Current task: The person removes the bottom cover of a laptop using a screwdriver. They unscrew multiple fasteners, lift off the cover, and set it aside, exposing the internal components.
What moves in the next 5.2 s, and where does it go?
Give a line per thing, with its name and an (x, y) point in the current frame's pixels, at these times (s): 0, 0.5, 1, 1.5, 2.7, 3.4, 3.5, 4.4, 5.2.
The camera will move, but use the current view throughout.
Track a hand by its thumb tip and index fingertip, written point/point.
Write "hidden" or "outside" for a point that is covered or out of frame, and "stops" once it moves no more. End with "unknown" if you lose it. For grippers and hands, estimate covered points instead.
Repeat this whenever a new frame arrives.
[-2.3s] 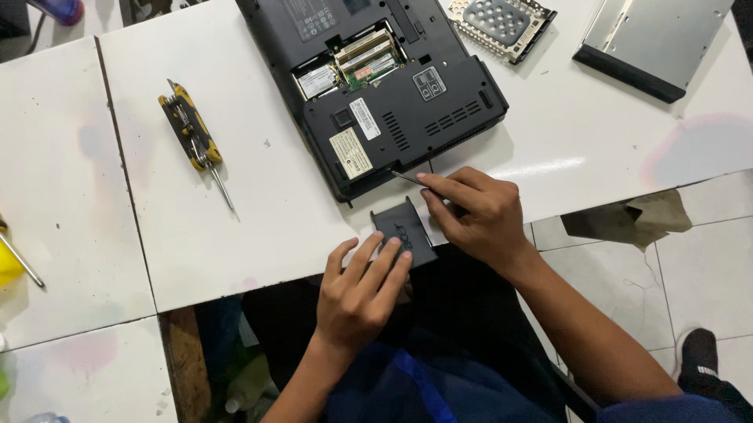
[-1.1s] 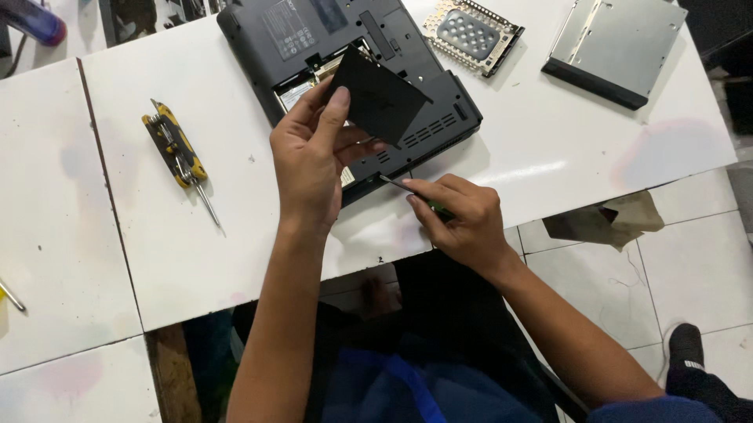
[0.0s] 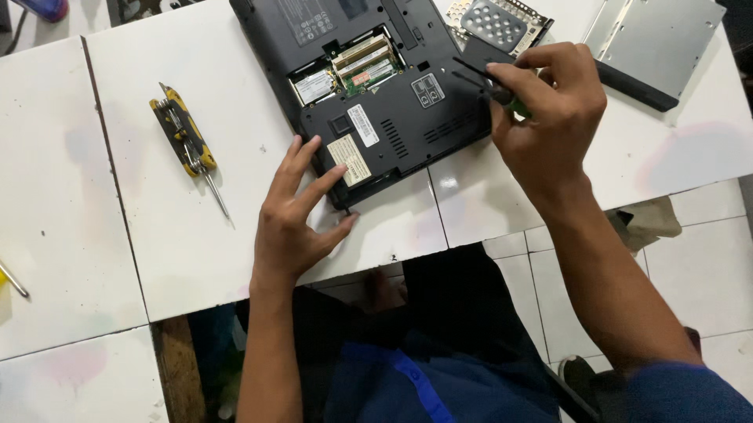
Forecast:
small black Acer plastic cover: (482, 62) (506, 85) stops
green-handled screwdriver: (506, 98) (454, 193) (361, 225) (398, 198) (425, 221) (406, 213) (404, 215) (404, 232) (414, 214)
left hand: (350, 209)/(344, 167) (346, 212)/(337, 178) (333, 175)/(338, 158) (362, 164)/(350, 150) (344, 199)/(345, 151) (339, 184)/(335, 160) (339, 188)/(330, 161) (321, 178)/(325, 144) (348, 191)/(291, 125)
right hand: (503, 84)/(491, 63) (426, 184)/(431, 167) (353, 223)/(351, 212) (374, 203)/(391, 190) (409, 215)/(403, 203) (388, 204)/(381, 193) (389, 208)/(381, 197) (391, 225)/(382, 211) (396, 204)/(389, 194)

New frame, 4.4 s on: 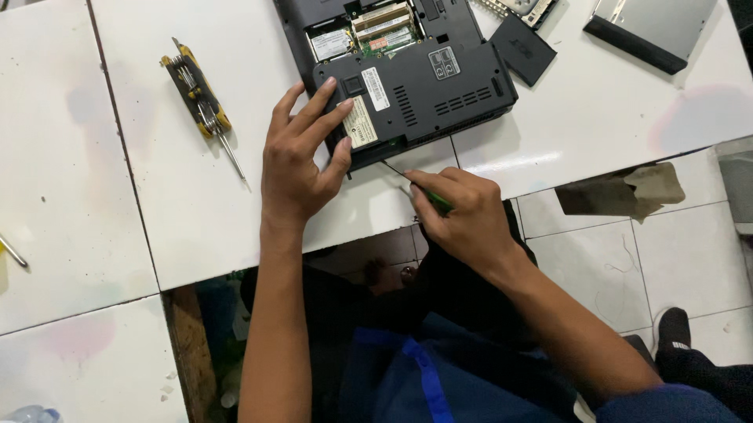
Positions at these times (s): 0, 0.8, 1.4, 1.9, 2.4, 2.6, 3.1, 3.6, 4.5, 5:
black Acer laptop: (386, 39) (392, 24) (391, 27) (388, 27) (388, 24) (390, 24) (390, 28) (389, 24) (394, 30) (392, 30)
green-handled screwdriver: (428, 194) (440, 174) (426, 184) (421, 182) (420, 183) (419, 183) (417, 184) (413, 186) (475, 174) (476, 171)
left hand: (343, 140)/(348, 104) (370, 153)/(320, 78) (361, 157)/(288, 72) (360, 179)/(294, 72) (363, 176)/(320, 90) (346, 165)/(311, 83) (346, 165)/(313, 87) (344, 146)/(286, 67) (420, 132)/(407, 77) (400, 142)/(404, 83)
right hand: (415, 188)/(406, 173) (422, 164)/(415, 154) (406, 172)/(397, 165) (401, 174)/(393, 169) (401, 176)/(392, 169) (400, 175)/(392, 169) (399, 177)/(391, 172) (399, 180)/(390, 175) (461, 166)/(455, 149) (462, 166)/(453, 146)

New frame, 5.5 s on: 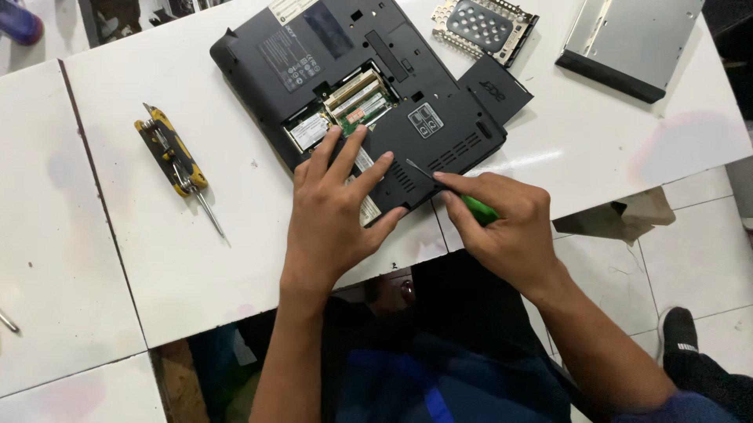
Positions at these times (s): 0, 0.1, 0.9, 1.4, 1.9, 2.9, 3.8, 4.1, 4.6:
black Acer laptop: (362, 108) (365, 116) (374, 133) (377, 133) (375, 136) (375, 142) (374, 139) (375, 141) (360, 131)
green-handled screwdriver: (466, 201) (464, 197) (456, 187) (460, 186) (463, 186) (463, 187) (460, 180) (462, 184) (460, 134)
left hand: (402, 211)/(390, 158) (404, 215)/(394, 164) (324, 138)/(301, 53) (322, 154)/(303, 56) (364, 126)/(321, 27) (356, 101)/(331, 40) (341, 100)/(278, 41) (342, 100)/(275, 52) (319, 88)/(243, 76)
right hand: (445, 195)/(437, 176) (442, 188)/(433, 170) (436, 181)/(428, 162) (437, 180)/(431, 163) (442, 179)/(436, 161) (442, 180)/(436, 162) (444, 174)/(439, 153) (445, 174)/(440, 153) (443, 124)/(437, 103)

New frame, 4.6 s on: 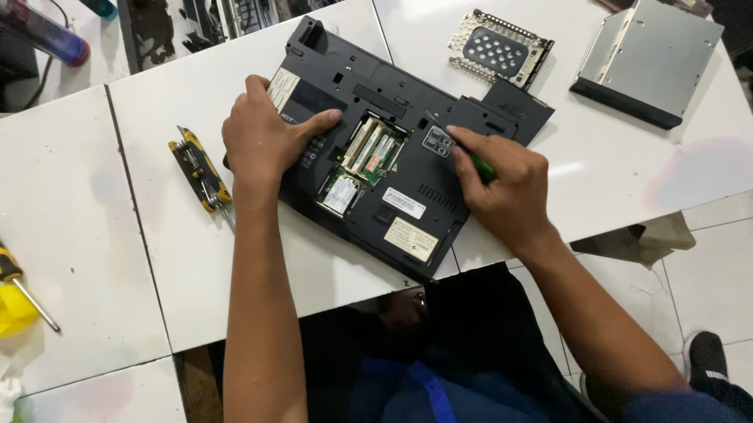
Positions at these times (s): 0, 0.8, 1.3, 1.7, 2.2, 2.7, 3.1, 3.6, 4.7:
green-handled screwdriver: (473, 159) (454, 67) (450, 143) (436, 146) (410, 135) (388, 114) (399, 115) (403, 108) (404, 95)
left hand: (338, 109)/(268, 98) (310, 209)/(254, 167) (294, 176)/(260, 160) (312, 170)/(272, 157) (341, 138)/(318, 125) (352, 120)/(349, 108) (352, 129)/(351, 116) (356, 132)/(350, 128) (338, 129)/(324, 95)
right hand: (456, 148)/(451, 129) (435, 66)/(429, 49) (427, 144)/(425, 130) (412, 147)/(409, 135) (387, 135)/(385, 125) (365, 120)/(360, 112) (380, 124)/(377, 109) (380, 127)/(394, 102) (405, 101)/(410, 84)

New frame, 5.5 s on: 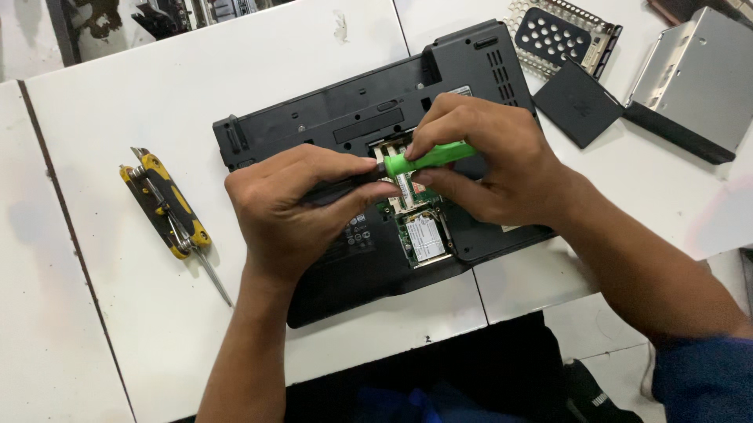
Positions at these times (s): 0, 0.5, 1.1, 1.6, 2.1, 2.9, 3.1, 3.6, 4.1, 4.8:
black Acer laptop: (402, 176) (402, 176) (402, 176) (402, 176) (402, 176) (404, 177) (407, 159) (400, 156) (411, 165) (410, 168)
green-handled screwdriver: (414, 160) (421, 171) (448, 110) (461, 111) (464, 112) (465, 110) (504, 119) (530, 108) (503, 39) (483, 55)
left hand: (402, 191)/(371, 165) (402, 201)/(385, 186) (331, 137)/(314, 113) (296, 123)/(308, 105) (207, 93)/(216, 63) (350, 134)/(308, 130) (345, 121)/(296, 117) (288, 107)/(284, 118) (300, 110)/(297, 121) (289, 115)/(292, 95)
right hand: (414, 176)/(416, 154) (421, 188)/(410, 163) (442, 120)/(455, 96) (455, 110)/(452, 101) (457, 110)/(458, 100) (459, 107)/(464, 96) (494, 88)/(491, 101) (537, 64)/(485, 92) (491, 66)/(493, 30) (465, 70)/(477, 36)

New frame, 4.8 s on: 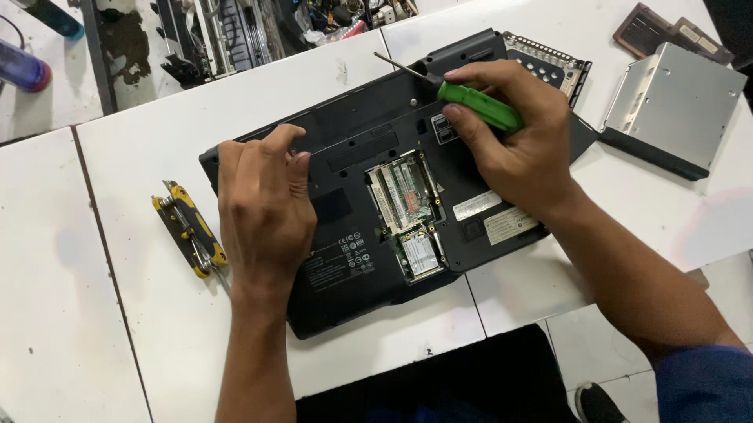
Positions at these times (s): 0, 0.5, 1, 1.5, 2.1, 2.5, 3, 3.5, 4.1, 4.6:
green-handled screwdriver: (460, 95) (448, 106) (435, 121) (427, 131) (424, 131) (422, 134) (414, 148) (395, 178) (418, 141) (426, 147)
left hand: (297, 150)/(299, 134) (273, 157)/(286, 143) (278, 154)/(286, 135) (346, 172)/(327, 135) (375, 194)/(337, 144) (355, 173)/(336, 145) (358, 172)/(349, 168) (362, 180)/(366, 164) (352, 189)/(328, 157) (352, 187)/(326, 161)
right hand: (446, 107)/(454, 80) (439, 116)/(442, 90) (433, 128)/(426, 109) (425, 143)/(415, 118) (420, 144)/(412, 121) (415, 146)/(409, 123) (414, 157)/(400, 136) (398, 192)/(379, 166) (407, 160)/(411, 130) (415, 162)/(413, 140)

